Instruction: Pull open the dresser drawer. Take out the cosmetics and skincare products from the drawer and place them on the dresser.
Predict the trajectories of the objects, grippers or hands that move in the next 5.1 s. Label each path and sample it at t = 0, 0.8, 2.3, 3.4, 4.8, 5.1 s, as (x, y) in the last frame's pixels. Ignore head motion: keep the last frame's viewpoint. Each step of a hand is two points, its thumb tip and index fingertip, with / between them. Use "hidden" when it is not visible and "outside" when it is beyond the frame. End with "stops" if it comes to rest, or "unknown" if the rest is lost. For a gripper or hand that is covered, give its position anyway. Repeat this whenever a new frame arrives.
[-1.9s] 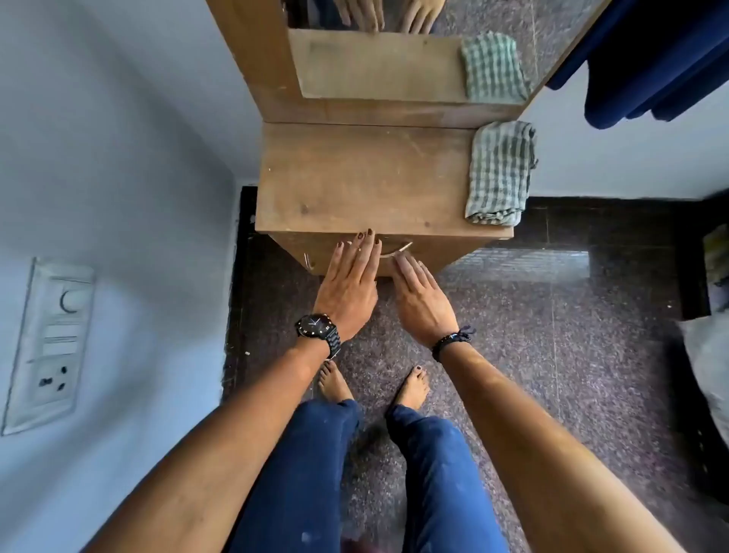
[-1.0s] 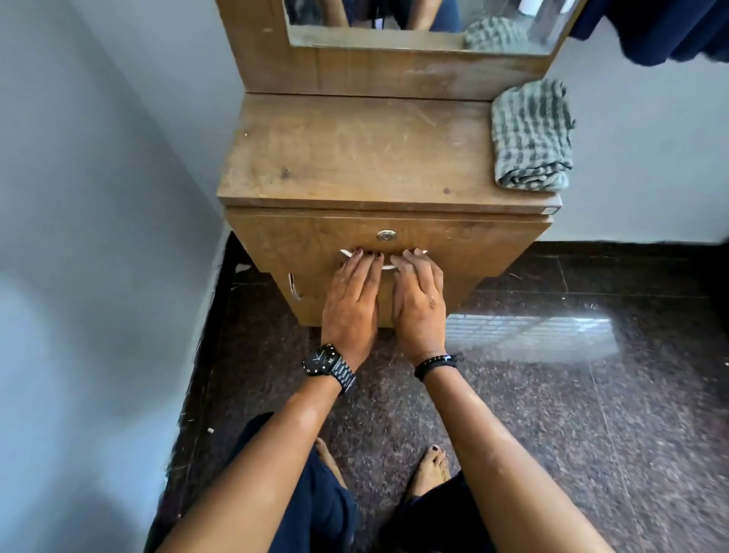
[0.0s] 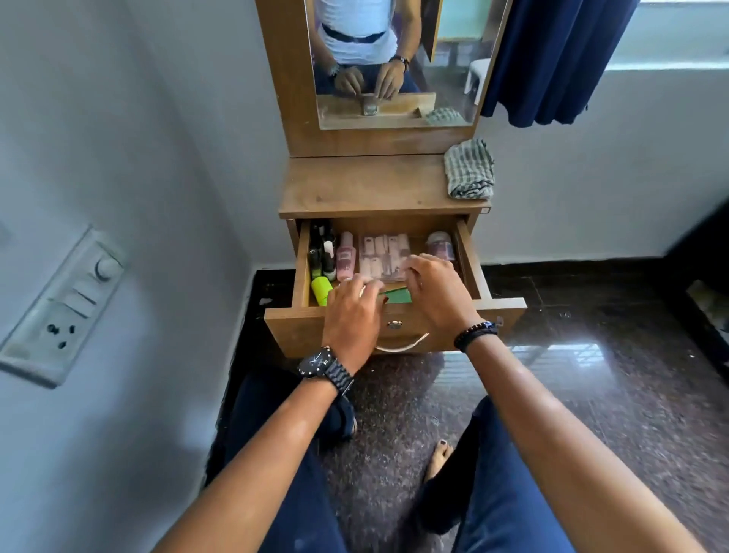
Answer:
round white jar: (360, 290) (352, 304) (359, 254) (307, 155) (309, 161) (309, 161)
left hand: (379, 299)/(381, 290) (385, 323)/(374, 309) (347, 272)/(348, 249) (297, 167)/(288, 157) (372, 282)/(374, 273) (371, 267)/(373, 260)
right hand: (409, 269)/(404, 277) (409, 313)/(406, 308) (357, 283)/(363, 251) (325, 170)/(322, 164) (405, 290)/(403, 270) (409, 262)/(411, 258)

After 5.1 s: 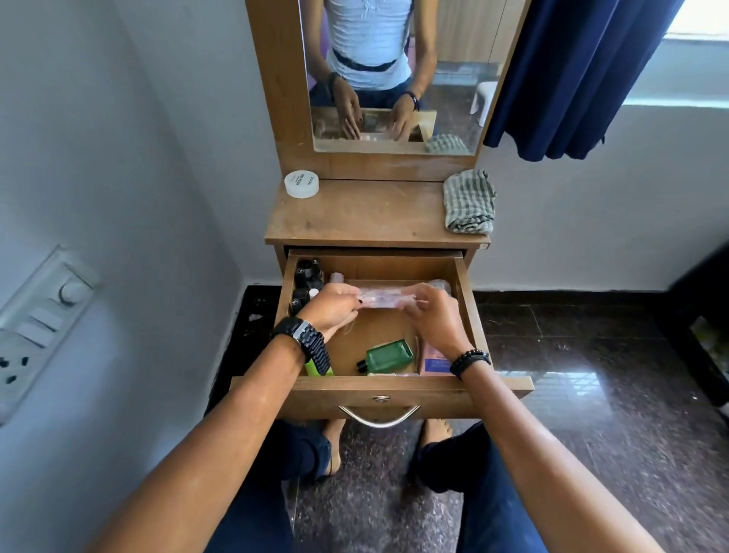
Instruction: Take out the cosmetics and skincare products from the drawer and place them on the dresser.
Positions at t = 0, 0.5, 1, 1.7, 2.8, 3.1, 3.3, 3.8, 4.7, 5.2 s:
clear case of pink cosmetics: (383, 299) (382, 269) (366, 220) (350, 195) stops
green glass bottle: (387, 357) (387, 357) (387, 357) (387, 357) (388, 357) (387, 354) (386, 345) (363, 307) (302, 218) (306, 210)
left hand: (359, 303)/(362, 293) (348, 273)/(357, 264) (333, 232)/(338, 216) (328, 221)/(329, 205) (368, 354)/(372, 346) (368, 352)/(365, 344) (367, 338)/(367, 327) (379, 304)/(364, 305) (299, 215)/(295, 211) (304, 213)/(292, 203)
right hand: (400, 299)/(403, 294) (414, 277)/(418, 268) (388, 231)/(391, 225) (366, 214)/(367, 209) (401, 354)/(385, 341) (396, 367)/(387, 344) (390, 356)/(393, 338) (363, 323)/(372, 305) (301, 226)/(306, 215) (312, 227)/(313, 213)

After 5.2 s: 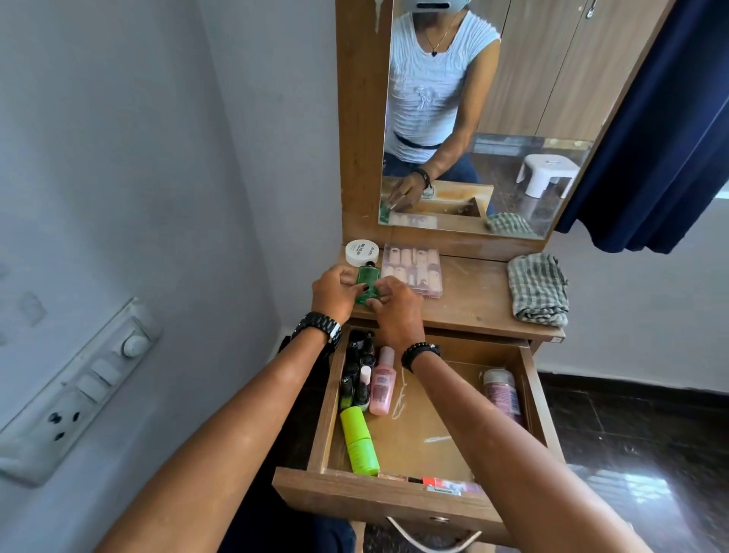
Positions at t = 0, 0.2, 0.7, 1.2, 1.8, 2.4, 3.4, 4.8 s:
green nail polish with black cap: (346, 392) (346, 392) (347, 390) (347, 388) (388, 319) (390, 291) stops
dark nail polish with white label: hidden hidden hidden (360, 390) (411, 321) (411, 291) stops
brown nail polish with wide black cap: hidden hidden hidden hidden hidden hidden (349, 371) (433, 285)
dark nail polish with pink cap: (363, 384) (363, 384) (363, 384) (363, 384) (363, 384) (363, 384) (363, 380) (453, 295)
left hand: (364, 286)/(353, 274) (367, 291)/(355, 274) (349, 393)/(343, 371) (350, 381)/(344, 369) (391, 301)/(385, 292) (394, 275)/(392, 264) (351, 376)/(353, 357) (442, 284)/(434, 264)
right hand: (371, 301)/(374, 286) (388, 315)/(386, 300) (373, 396)/(364, 382) (360, 393)/(360, 387) (417, 303)/(418, 294) (413, 274)/(414, 269) (369, 383)/(366, 369) (457, 285)/(458, 277)

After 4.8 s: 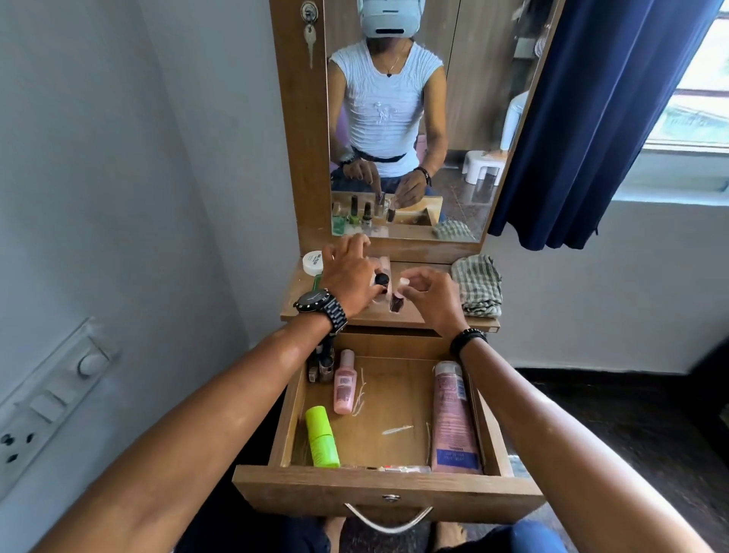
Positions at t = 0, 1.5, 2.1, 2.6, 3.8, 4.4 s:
slim nail polish with tall black cap: hidden (310, 358) (312, 361) (304, 359) (291, 270) (287, 264)
silvery nail polish with black cap: hidden (325, 365) (335, 370) (330, 356) (305, 270) (300, 271)
left hand: (387, 285)/(380, 268) (313, 366)/(310, 358) (314, 357)/(311, 343) (305, 336)/(303, 327) (294, 254)/(285, 240) (297, 307)/(295, 302)
right hand: (401, 285)/(402, 278) (332, 371)/(328, 358) (337, 372)/(335, 351) (335, 352)/(334, 340) (312, 259)/(309, 256) (315, 293)/(313, 286)

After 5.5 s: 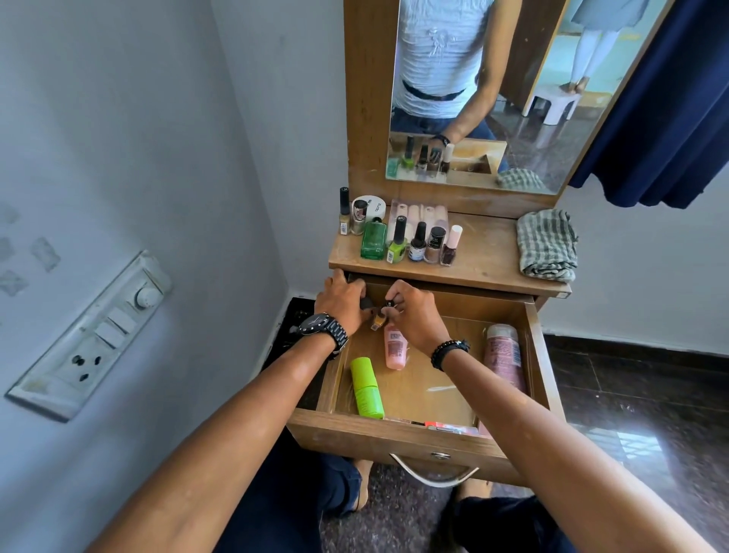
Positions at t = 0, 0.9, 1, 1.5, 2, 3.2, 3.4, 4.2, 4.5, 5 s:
clear bottle with white band and black cap: (364, 306) (333, 231) (337, 230) (341, 228) stops
orange nail polish with black cap: (380, 318) (352, 235) (352, 229) (355, 231) stops
small pink bottle: (395, 344) (395, 344) (395, 344) (395, 344) (395, 344) (383, 328) (354, 334) (375, 331) (416, 274) (422, 181)
lime green bottle: (367, 388) (367, 388) (367, 388) (367, 388) (367, 388) (367, 388) (367, 388) (429, 336) (491, 261) (471, 187)
left hand: (371, 309)/(360, 294) (337, 224)/(327, 218) (340, 224)/(332, 219) (342, 222)/(340, 212) (339, 247)/(340, 236) (384, 330)/(385, 331) (355, 334)/(355, 336) (376, 332)/(376, 330) (416, 279)/(413, 269) (421, 180)/(419, 187)
right hand: (385, 311)/(388, 303) (357, 209)/(355, 203) (357, 204)/(353, 202) (358, 204)/(359, 199) (365, 232)/(367, 226) (398, 339)/(393, 331) (377, 364)/(381, 366) (429, 349)/(425, 338) (485, 273)/(481, 256) (458, 201)/(474, 186)

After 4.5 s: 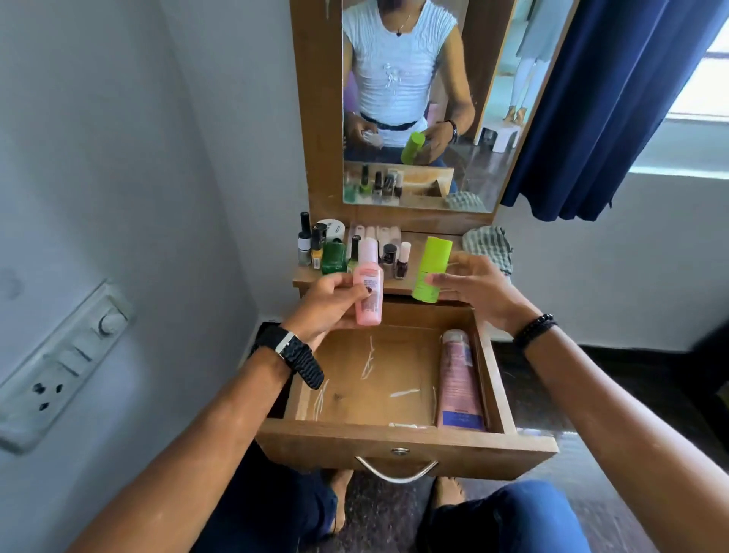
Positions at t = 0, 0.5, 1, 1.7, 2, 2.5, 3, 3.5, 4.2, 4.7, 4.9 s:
small pink bottle: (368, 284) (370, 205) (382, 202) (392, 202) (384, 230) stops
lime green bottle: (432, 270) (417, 208) (412, 220) stops
large pink tube: (459, 382) (459, 382) (459, 382) (459, 382) (459, 382) (459, 382) (461, 382) (452, 383) (448, 322) (443, 264) (437, 265)
left hand: (368, 289)/(366, 281) (370, 203)/(370, 210) (386, 200)/(380, 205) (376, 204)/(380, 193) (362, 220)/(363, 210) (376, 239)/(380, 230) (421, 353)/(426, 351) (450, 368)/(440, 364) (440, 305)/(437, 299) (423, 310)/(424, 291) (413, 307)/(419, 291)
right hand: (428, 281)/(425, 267) (407, 221)/(421, 207) (416, 229)/(424, 221) (392, 207)/(394, 200) (380, 229)/(388, 231) (412, 201)/(413, 199) (447, 348)/(446, 342) (455, 360)/(451, 342) (452, 307)/(462, 298) (455, 255)/(453, 250) (454, 262)/(447, 254)

